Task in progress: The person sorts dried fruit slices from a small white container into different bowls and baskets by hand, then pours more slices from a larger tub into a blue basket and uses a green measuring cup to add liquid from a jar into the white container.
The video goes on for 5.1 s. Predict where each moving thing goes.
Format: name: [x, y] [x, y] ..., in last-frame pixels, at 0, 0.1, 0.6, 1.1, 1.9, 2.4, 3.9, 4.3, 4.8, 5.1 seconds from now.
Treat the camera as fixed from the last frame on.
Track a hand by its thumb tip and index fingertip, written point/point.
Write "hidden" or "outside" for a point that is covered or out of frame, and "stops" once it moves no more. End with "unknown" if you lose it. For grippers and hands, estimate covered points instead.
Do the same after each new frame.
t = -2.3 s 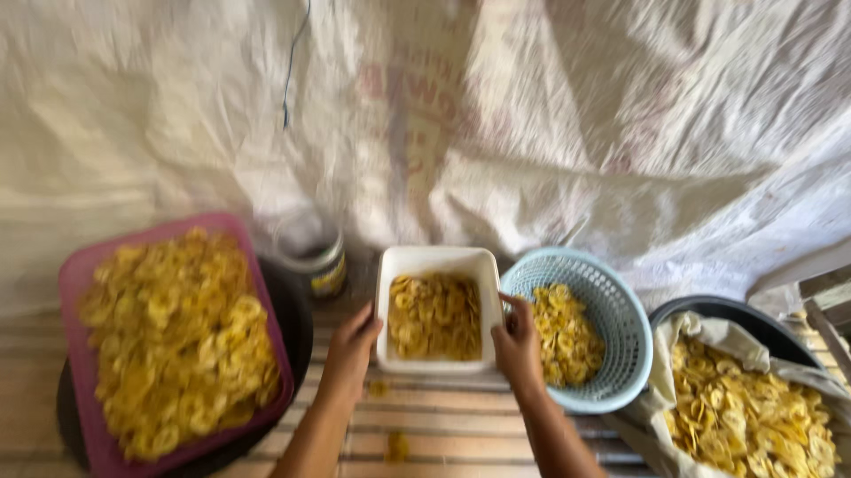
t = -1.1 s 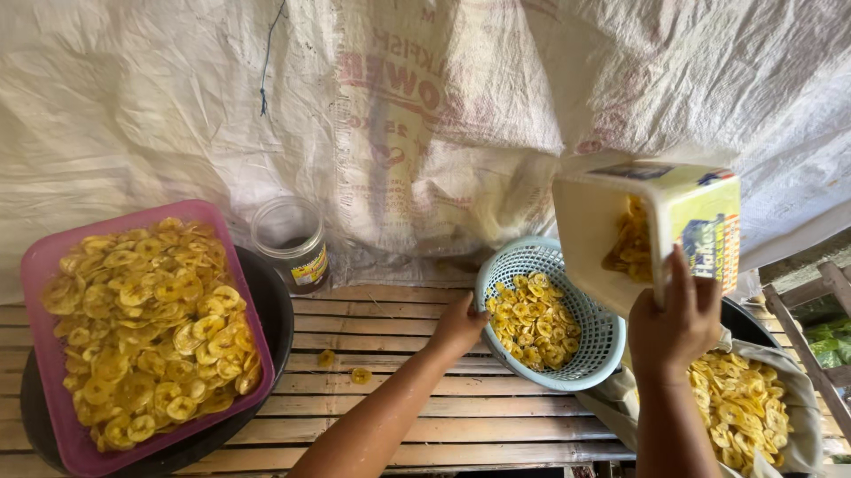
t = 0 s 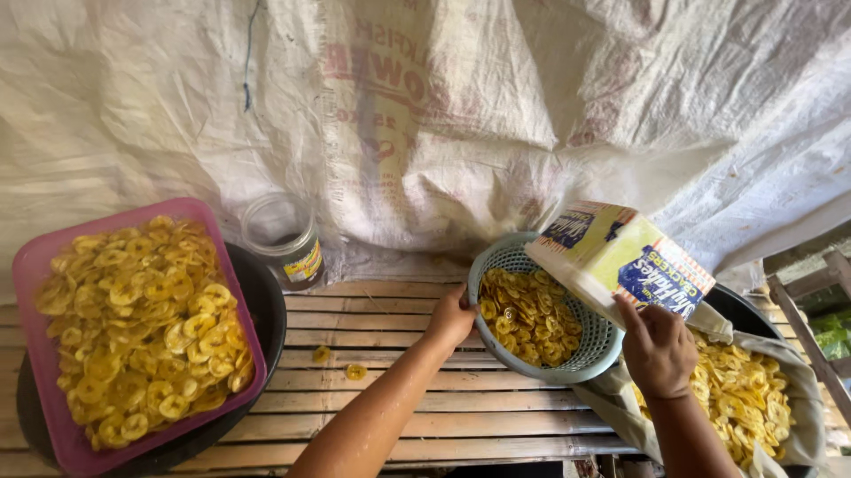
white square plastic cracker tub: [620, 263] [624, 258] [627, 263] [580, 256] [373, 300] stops
left hand: [480, 306]/[480, 290] [478, 303]/[469, 280] [478, 302]/[478, 291] [461, 269]/[455, 247] [319, 301]/[311, 284] [315, 303]/[307, 285] stops
right hand: [637, 310]/[618, 295] [624, 316]/[621, 307] [643, 323]/[630, 316] [618, 309]/[651, 277] [744, 357]/[781, 373] [685, 336]/[696, 336] [643, 401]/[695, 371] [691, 379]/[738, 360] [652, 391]/[687, 369] [625, 401]/[662, 368]

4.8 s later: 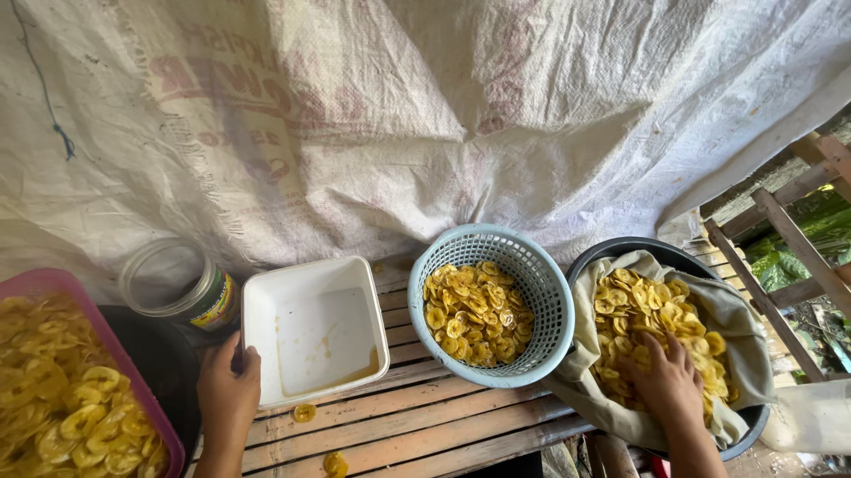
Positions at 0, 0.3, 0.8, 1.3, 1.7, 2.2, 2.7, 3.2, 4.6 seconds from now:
handful of banana slices: hidden hidden hidden hidden [628, 320] [658, 327] [468, 257] [322, 336] [322, 336]
left hand: [253, 351]/[239, 335] [251, 351]/[237, 337] [256, 348]/[243, 332] [255, 350]/[241, 335] [255, 349]/[242, 333] [263, 347]/[250, 332] [268, 344]/[255, 328] [271, 342]/[260, 326] [264, 348]/[254, 329]
right hand: [616, 358]/[645, 329] [593, 373]/[622, 333] [607, 356]/[624, 333] [604, 386]/[654, 344] [594, 357]/[613, 312] [645, 334]/[666, 317] [449, 278]/[458, 238] [337, 296]/[334, 283] [601, 383]/[624, 347]

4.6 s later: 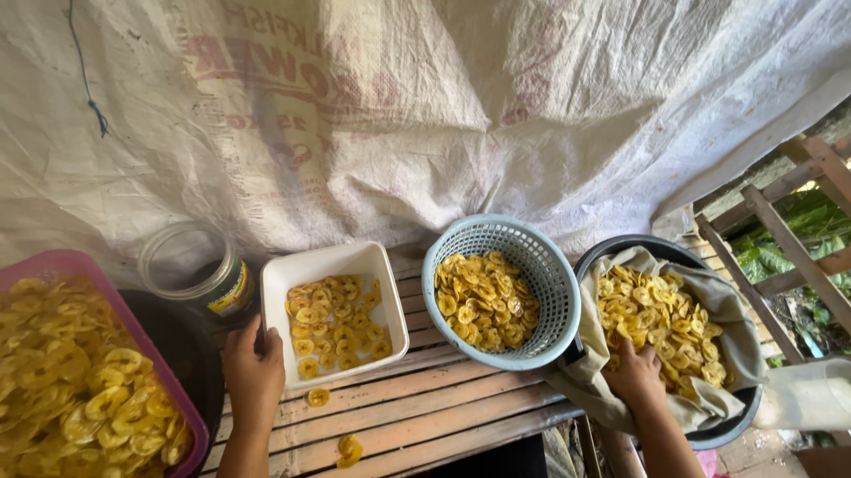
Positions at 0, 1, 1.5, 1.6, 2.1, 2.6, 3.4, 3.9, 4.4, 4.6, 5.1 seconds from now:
clear jar with yellow label: [197, 271] [197, 271] [197, 271] [197, 271] [218, 276] [232, 281] [240, 281] [240, 282] [242, 279] [242, 279] [232, 287]
green measuring scoop: hidden hidden hidden hidden hidden [246, 293] [255, 286] [277, 261] [375, 271] [359, 263] [239, 259]
handful of banana slices: [630, 337] [687, 320] [389, 272] [341, 303] hidden hidden hidden hidden hidden hidden hidden
left hand: [275, 334]/[264, 314] [279, 329]/[266, 312] [289, 332]/[268, 312] [266, 332]/[244, 307] [175, 252]/[167, 251] [205, 261]/[206, 254] [209, 263]/[210, 257] stops
right hand: [597, 372]/[619, 339] [678, 309]/[679, 300] [373, 281]/[382, 254] [331, 303]/[339, 271] [275, 261]/[273, 252] [255, 287]/[255, 284] [265, 271]/[267, 274] [336, 257]/[331, 259] [411, 286]/[409, 281] [407, 278]/[401, 269] [250, 281]/[254, 275]

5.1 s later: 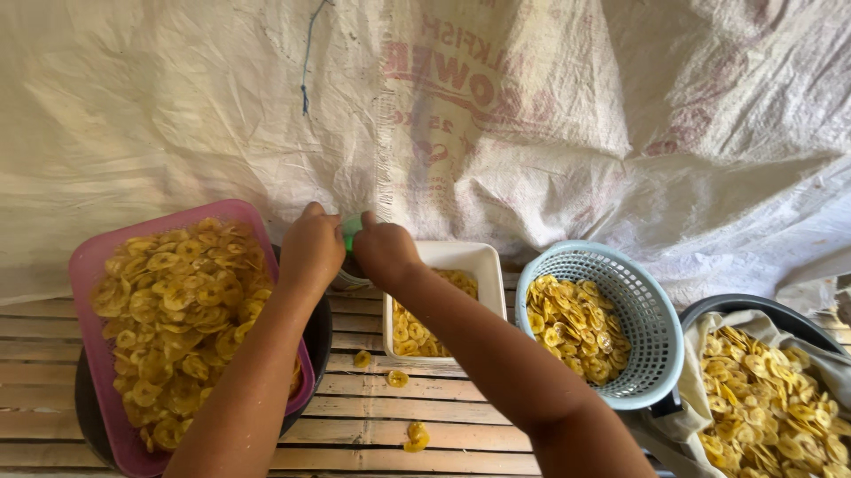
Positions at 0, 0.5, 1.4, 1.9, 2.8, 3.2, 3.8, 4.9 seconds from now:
clear jar with yellow label: [348, 255] [354, 253] [359, 249] [359, 251] [360, 248] [357, 248] [334, 256] [322, 249]
green measuring scoop: [351, 232] [355, 260] [448, 272] [372, 243] [432, 241] [433, 238] [346, 244] hidden
left hand: [341, 227]/[340, 220] [340, 226]/[341, 220] [341, 222]/[341, 215] [341, 225]/[341, 218] [342, 221]/[342, 214] [338, 221]/[339, 214] [328, 249]/[324, 229] [392, 300]/[389, 289]
right hand: [363, 253]/[367, 249] [371, 250]/[373, 250] [487, 290]/[485, 287] [423, 242]/[418, 245] [490, 248]/[488, 245] [479, 256]/[480, 253] [480, 315]/[494, 290] [508, 311]/[522, 279]

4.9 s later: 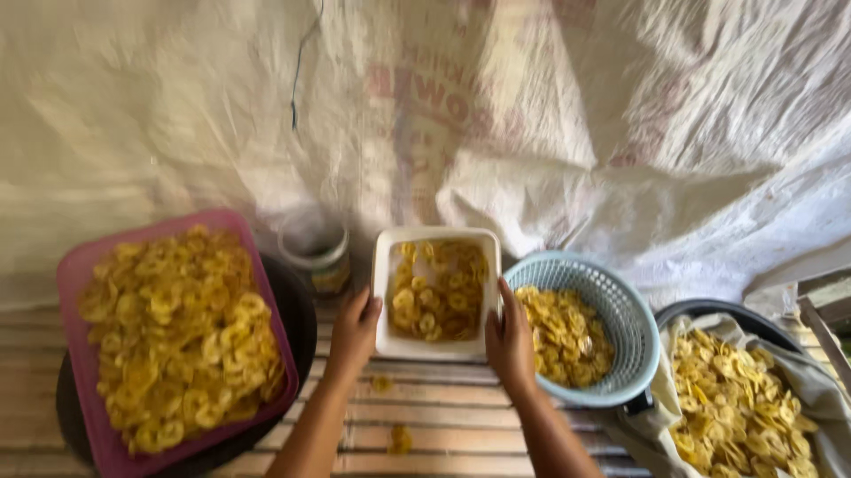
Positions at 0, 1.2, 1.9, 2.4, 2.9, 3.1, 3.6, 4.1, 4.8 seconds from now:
white square plastic cracker tub: [436, 292] [435, 289] [432, 298] [427, 294] [430, 295] [429, 303] [428, 299] [420, 312] [426, 291]
left hand: [379, 302]/[377, 292] [372, 290]/[370, 276] [368, 304]/[366, 288] [364, 304]/[361, 290] [366, 306]/[363, 289] [370, 319]/[370, 304] [368, 309]/[366, 296] [362, 324]/[361, 311] [364, 309]/[363, 298]
right hand: [490, 312]/[503, 281] [495, 315]/[505, 280] [493, 316]/[499, 282] [491, 311]/[496, 278] [490, 315]/[499, 280] [488, 314]/[491, 286] [488, 308]/[490, 280] [479, 323]/[481, 295] [485, 315]/[491, 283]

